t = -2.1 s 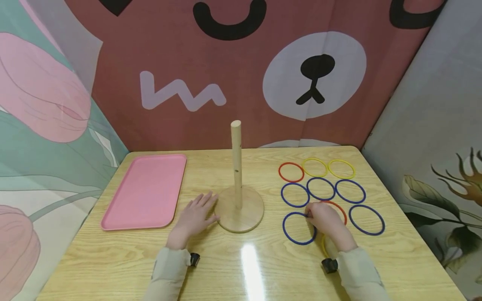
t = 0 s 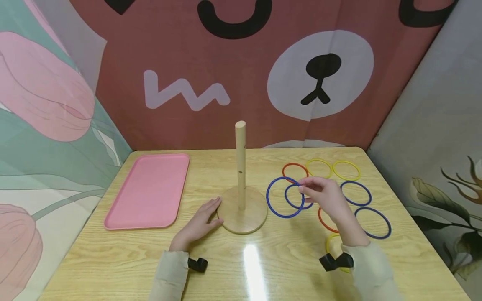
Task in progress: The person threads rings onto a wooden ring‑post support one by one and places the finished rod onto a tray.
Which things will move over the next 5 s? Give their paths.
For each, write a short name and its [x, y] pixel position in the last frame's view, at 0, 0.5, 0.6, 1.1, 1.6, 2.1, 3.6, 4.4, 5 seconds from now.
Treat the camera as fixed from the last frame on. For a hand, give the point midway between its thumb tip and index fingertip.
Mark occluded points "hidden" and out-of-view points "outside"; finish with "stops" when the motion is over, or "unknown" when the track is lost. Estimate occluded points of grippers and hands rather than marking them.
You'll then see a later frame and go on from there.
blue plastic ring: [285, 197] [273, 158] [268, 151] [251, 132] [245, 147] [246, 176] [243, 208] stops
right hand: [300, 185] [292, 146] [288, 139] [272, 124] [265, 141] [264, 168] [256, 199] [272, 189] [304, 182]

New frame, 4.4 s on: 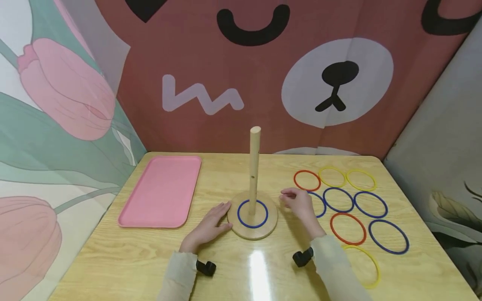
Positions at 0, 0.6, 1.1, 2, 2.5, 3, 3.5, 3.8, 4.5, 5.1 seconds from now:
blue plastic ring: [311, 205] [311, 205] [310, 204] [304, 208] [300, 205] [299, 195] [295, 177] [294, 163] [284, 135] [261, 144]
right hand: [283, 194] [316, 189] [322, 194] [316, 202] [314, 199] [314, 188] [313, 168] [313, 154] [308, 130] [283, 139]

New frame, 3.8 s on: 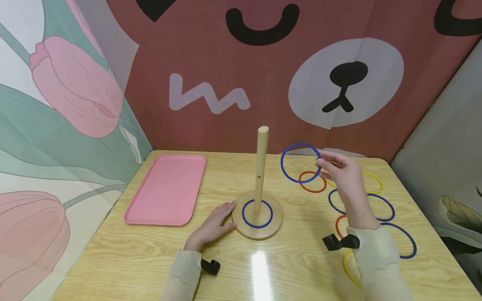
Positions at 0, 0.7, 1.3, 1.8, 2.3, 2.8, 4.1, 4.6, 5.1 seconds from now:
blue plastic ring: [301, 163] [294, 135] [269, 144] [263, 173] [262, 194] [261, 207] [258, 213] stops
right hand: [320, 155] [316, 130] [290, 139] [281, 164] [276, 184] [274, 198] [270, 205] [273, 204] [297, 185]

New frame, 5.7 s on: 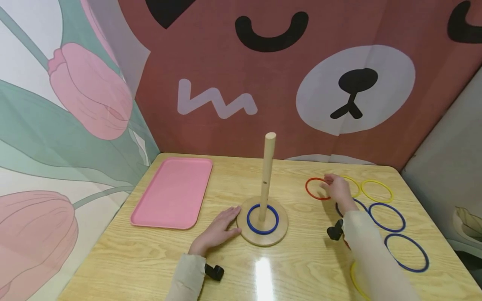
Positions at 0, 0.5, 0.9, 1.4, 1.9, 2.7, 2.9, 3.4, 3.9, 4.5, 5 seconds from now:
red plastic ring: [319, 189] [319, 189] [316, 188] [310, 187] [309, 188] [306, 193] [306, 195] [304, 193] [300, 179] [303, 145] [301, 131]
right hand: [325, 179] [328, 184] [325, 186] [318, 189] [324, 186] [322, 195] [321, 195] [318, 189] [316, 173] [320, 139] [320, 129]

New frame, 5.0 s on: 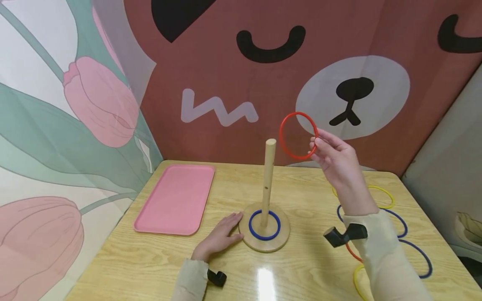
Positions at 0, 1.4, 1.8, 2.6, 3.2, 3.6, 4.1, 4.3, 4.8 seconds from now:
red plastic ring: [299, 136] [268, 214] [267, 222] [265, 225] stops
right hand: [318, 134] [280, 204] [277, 212] [279, 214] [296, 203] [314, 195] [335, 191] [343, 193] [360, 201]

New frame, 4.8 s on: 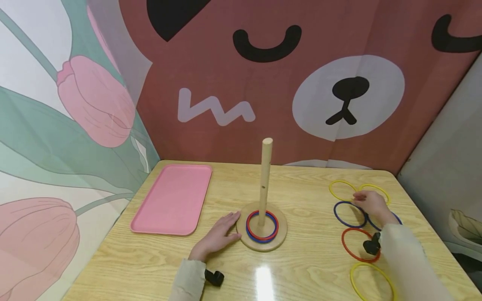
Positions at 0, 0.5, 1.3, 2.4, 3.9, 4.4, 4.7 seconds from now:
blue plastic ring: [350, 214] [344, 214] [335, 209] [311, 174] [274, 150] [269, 166] [267, 182]
right hand: [357, 200] [357, 208] [347, 202] [328, 164] [296, 146] [290, 163] [286, 178]

